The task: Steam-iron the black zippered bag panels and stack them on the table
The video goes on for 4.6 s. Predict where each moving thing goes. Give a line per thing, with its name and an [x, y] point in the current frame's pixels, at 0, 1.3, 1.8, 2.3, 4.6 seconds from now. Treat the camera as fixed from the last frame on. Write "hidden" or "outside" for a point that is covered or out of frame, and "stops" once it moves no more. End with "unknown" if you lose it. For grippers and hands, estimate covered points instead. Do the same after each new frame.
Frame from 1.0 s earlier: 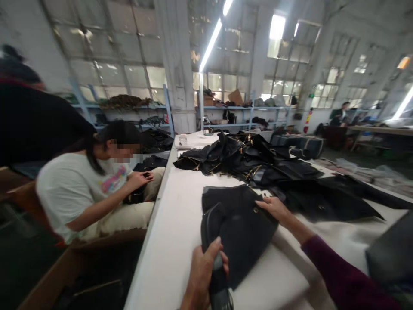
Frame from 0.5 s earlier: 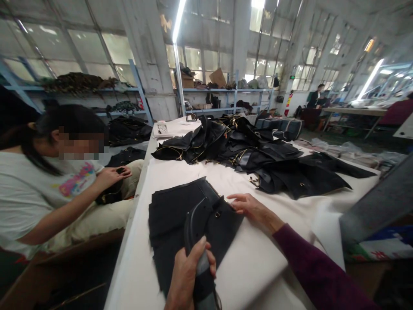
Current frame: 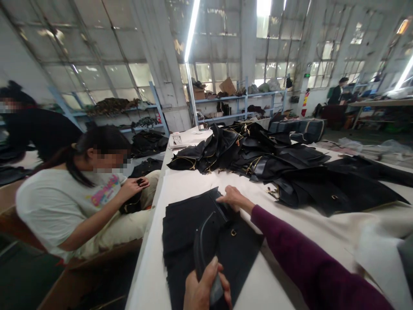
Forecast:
dark gray handheld iron: [208, 254] hidden hidden [191, 255] outside
black bag panel with gold buckle: [210, 241] hidden hidden [240, 185] [250, 252]

